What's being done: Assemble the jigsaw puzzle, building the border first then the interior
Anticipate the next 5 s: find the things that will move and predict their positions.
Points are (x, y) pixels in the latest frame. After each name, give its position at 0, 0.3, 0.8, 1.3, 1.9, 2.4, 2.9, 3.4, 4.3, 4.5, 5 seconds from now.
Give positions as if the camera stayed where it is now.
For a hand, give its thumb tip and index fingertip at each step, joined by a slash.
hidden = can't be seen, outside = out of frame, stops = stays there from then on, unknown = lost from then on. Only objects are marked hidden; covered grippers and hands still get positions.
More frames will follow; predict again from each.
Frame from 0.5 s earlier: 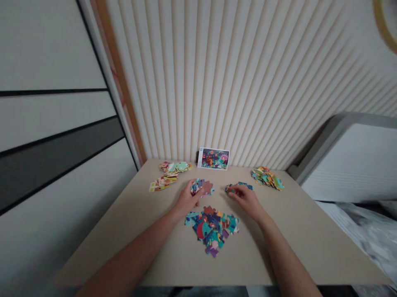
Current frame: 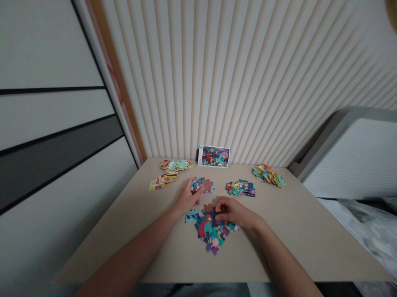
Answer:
puzzle piece with red-haired face: (214, 214) (213, 212) (220, 189) (233, 185) stops
purple puzzle piece with orange spot: hidden hidden (218, 217) (218, 217) (228, 190) hidden hidden hidden hidden hidden hidden
brown puzzle piece: (208, 209) (208, 209) (208, 209) (208, 209) (208, 209) (211, 210) (215, 193) (215, 191) (213, 187) hidden hidden
orange and teal puzzle piece: hidden hidden hidden hidden (220, 214) (220, 214) (220, 214) (220, 214) (222, 200) (222, 194) (215, 195)
left hand: (204, 187)/(199, 180) (204, 187)/(200, 180) (206, 189)/(202, 181) (205, 189)/(200, 180) (205, 189)/(201, 181) (205, 189)/(201, 181) (206, 190)/(201, 181) (209, 195)/(205, 183) (208, 191)/(203, 181) (208, 192)/(203, 182) (210, 198)/(206, 184)
right hand: (215, 219)/(217, 213) (220, 211)/(219, 208) (227, 190)/(229, 194) (228, 206)/(228, 202) (233, 187)/(235, 188) (213, 219)/(212, 206) (219, 197)/(222, 196) (219, 196)/(221, 196) (226, 198)/(227, 197) (227, 193)/(228, 192) (220, 202)/(222, 198)

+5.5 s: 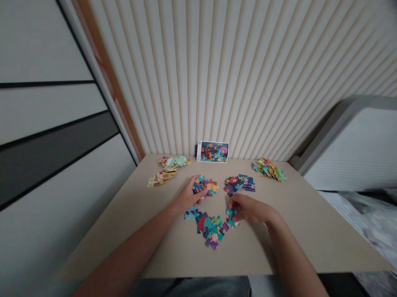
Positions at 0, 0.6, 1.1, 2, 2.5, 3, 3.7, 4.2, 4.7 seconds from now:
stack of teal, blue and brown puzzle pieces: (203, 186) (203, 186) (199, 182) (190, 183) (179, 194) (180, 205) (191, 196) (188, 205) (188, 205)
teal patterned puzzle piece: (231, 216) (219, 190) (207, 182) hidden hidden hidden hidden hidden hidden
dark purple puzzle piece: hidden (215, 212) (216, 212) (231, 187) hidden hidden hidden hidden hidden
light blue spotted puzzle piece: (190, 214) (190, 214) (190, 214) (190, 214) (187, 218) (206, 208) (236, 186) hidden hidden
puzzle piece with red and teal arc: (203, 223) (203, 223) (203, 223) (203, 223) (211, 214) (214, 210) (220, 207) (220, 206) (234, 189)
left hand: (208, 190)/(202, 178) (208, 190)/(203, 178) (204, 184)/(197, 174) (193, 182)/(188, 173) (182, 190)/(177, 178) (181, 195)/(180, 183) (192, 192)/(186, 181) (192, 190)/(183, 180) (194, 190)/(196, 185)
right hand: (235, 221)/(230, 210) (223, 189)/(226, 185) (216, 213)/(214, 199) (232, 184)/(231, 181) (190, 227)/(191, 209) (210, 207)/(208, 199) (241, 182)/(240, 177) (221, 214)/(223, 204) (241, 188)/(244, 182)

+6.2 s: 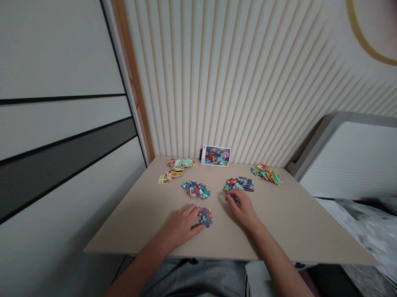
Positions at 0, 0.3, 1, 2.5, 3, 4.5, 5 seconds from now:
stack of teal, blue and brown puzzle pieces: (196, 190) (196, 190) (187, 193) (161, 196) stops
pile of dark blue and purple puzzle pieces: (239, 184) (239, 184) (239, 184) (239, 184) (239, 184) (220, 191) (220, 191)
puzzle piece with red and teal arc: hidden (231, 198) (231, 198) (231, 198) (231, 198) (212, 197) (212, 196)
teal, pink and purple puzzle piece: (234, 198) (245, 200) (245, 200) (245, 200) (245, 200) (231, 203) (231, 203)
navy and brown puzzle pieces: (205, 217) (205, 214) (188, 201) hidden hidden hidden hidden
left hand: (203, 226)/(203, 213) (204, 221)/(205, 210) (185, 189)/(184, 178) (159, 175)/(163, 172) (158, 206)/(161, 186) (208, 202)/(213, 185) (209, 200)/(213, 184)
right hand: (229, 197)/(227, 196) (211, 217)/(209, 210) (185, 197)/(187, 183) (161, 207)/(164, 185) (157, 207)/(164, 184) (226, 193)/(222, 187) (225, 191)/(222, 185)

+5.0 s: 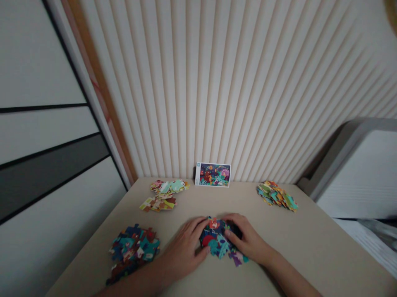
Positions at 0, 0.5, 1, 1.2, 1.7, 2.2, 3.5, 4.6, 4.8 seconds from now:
puzzle piece with red-haired face: (215, 224) (217, 225) (218, 226) (220, 227) (219, 226) (216, 229) (219, 251) stops
light blue spotted puzzle piece: (221, 247) (219, 283) (217, 281) (205, 283) stops
puzzle piece with red and teal arc: (210, 243) (207, 235) (206, 233) (204, 228) (202, 223) (203, 224) (204, 224) (218, 224) (224, 216)
left hand: (206, 248)/(211, 222) (205, 238)/(209, 223) (202, 232)/(201, 228) (202, 228)/(199, 226) (200, 225)/(199, 222) (199, 224)/(199, 219) (200, 227)/(201, 217) (200, 230)/(203, 218) (204, 242)/(207, 221)
right hand: (227, 234)/(223, 223) (224, 240)/(220, 223) (226, 238)/(223, 222) (227, 231)/(225, 225) (226, 228)/(223, 222) (225, 231)/(221, 226) (226, 230)/(221, 227) (226, 229)/(225, 230) (231, 220)/(230, 222)

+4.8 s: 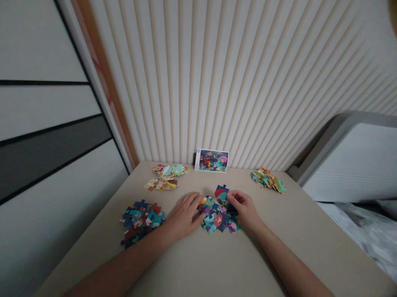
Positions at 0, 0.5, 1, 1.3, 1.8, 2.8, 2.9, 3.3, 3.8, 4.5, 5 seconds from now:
pile of dark blue and purple puzzle pieces: (218, 214) (220, 220) (220, 223) stops
puzzle piece with red and teal arc: (222, 194) (224, 190) (229, 194) (231, 195) (233, 236) stops
left hand: (203, 214)/(206, 198) (206, 223)/(212, 209) (208, 226)/(213, 210) (206, 225)/(211, 208) (202, 210)/(205, 202) (202, 214)/(211, 206) (202, 216)/(211, 207) (202, 218)/(213, 209) (203, 220)/(214, 210) (207, 235)/(210, 209) (204, 229)/(211, 210)

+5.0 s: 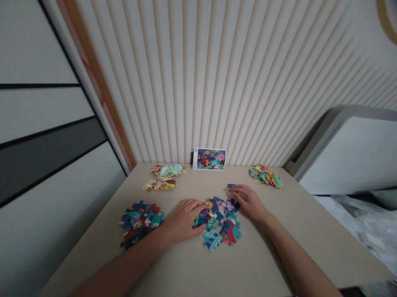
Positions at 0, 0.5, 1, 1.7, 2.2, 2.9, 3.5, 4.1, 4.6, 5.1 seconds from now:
pink and purple puzzle piece: hidden hidden (222, 206) (234, 195) (234, 214) (233, 223) stops
navy puzzle piece with turquoise pattern: hidden hidden hidden hidden hidden (230, 208) (249, 202) (249, 209) (249, 216) (249, 216)
left hand: (204, 227)/(209, 208) (203, 217)/(206, 199) (199, 211)/(204, 197) (195, 211)/(199, 203) (201, 219)/(200, 210) (205, 225)/(202, 214) stops
right hand: (235, 194)/(229, 191) (223, 207)/(217, 200) (226, 206)/(226, 207) (237, 191)/(235, 194) (234, 205)/(231, 210) (227, 212)/(226, 206) (249, 196)/(245, 198) (237, 211)/(231, 197) (235, 209)/(231, 195) (235, 207)/(233, 196)

